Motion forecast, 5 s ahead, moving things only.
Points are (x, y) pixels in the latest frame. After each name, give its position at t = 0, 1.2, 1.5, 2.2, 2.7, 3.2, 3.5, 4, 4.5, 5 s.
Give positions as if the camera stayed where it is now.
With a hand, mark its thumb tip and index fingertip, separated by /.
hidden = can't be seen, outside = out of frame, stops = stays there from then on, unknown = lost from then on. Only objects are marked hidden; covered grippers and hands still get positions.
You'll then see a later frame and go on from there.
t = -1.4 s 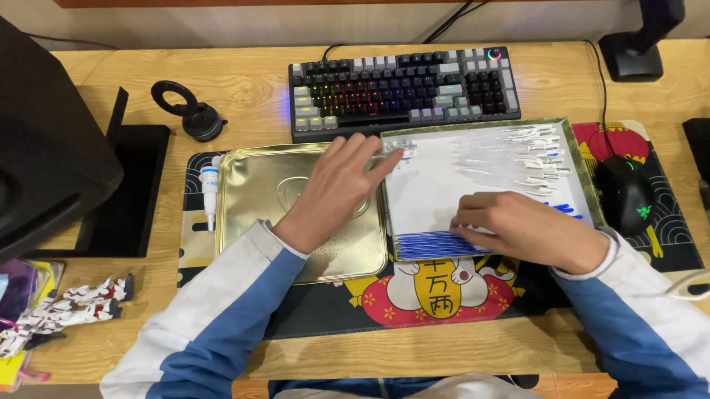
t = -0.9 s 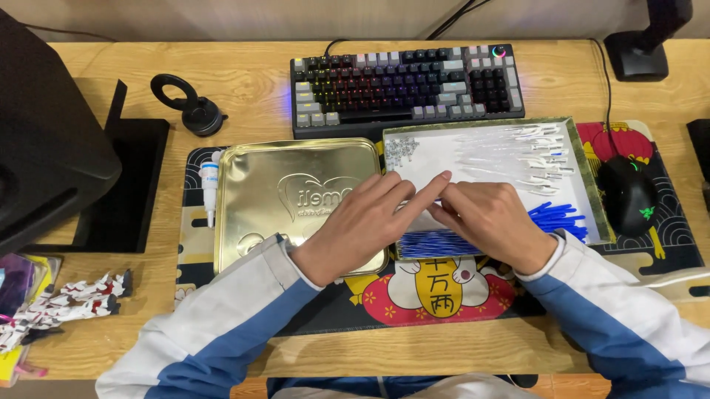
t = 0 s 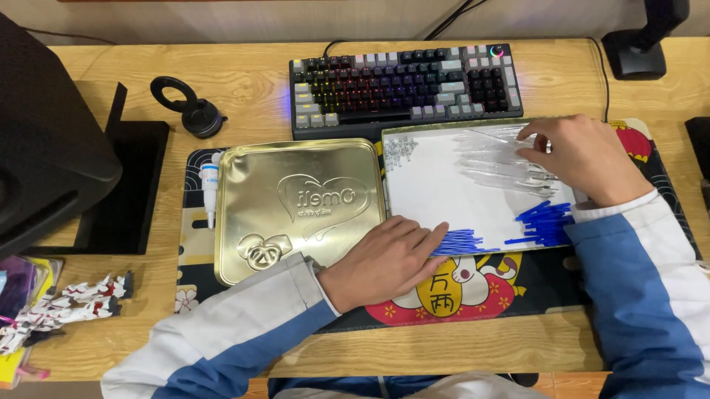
left hand: (444, 264)/(445, 228) (372, 229)/(379, 194) (366, 216)/(366, 224) (342, 230)/(327, 264) (370, 217)/(371, 201) (338, 221)/(344, 242) (346, 227)/(349, 251) (351, 212)/(370, 193) (322, 231)/(336, 243) (323, 227)/(337, 238)
right hand: (519, 152)/(526, 139) (412, 188)/(418, 192) (404, 190)/(419, 218) (439, 208)/(461, 241) (426, 200)/(404, 196) (444, 209)/(435, 239) (462, 195)/(436, 215) (505, 176)/(503, 165) (527, 172)/(527, 163) (532, 163)/(536, 159)

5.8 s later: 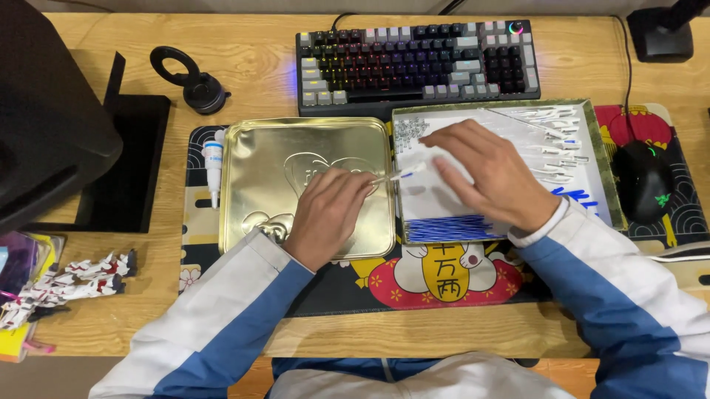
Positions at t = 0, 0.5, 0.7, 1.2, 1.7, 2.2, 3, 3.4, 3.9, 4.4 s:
right hand: (428, 167)/(422, 154) (426, 167)/(418, 151) (426, 167)/(417, 151) (427, 166)/(418, 151) (424, 171)/(411, 153) (437, 166)/(429, 160) (427, 173)/(424, 167) (428, 173)/(427, 168) (436, 174)/(435, 170) (431, 172)/(427, 170)

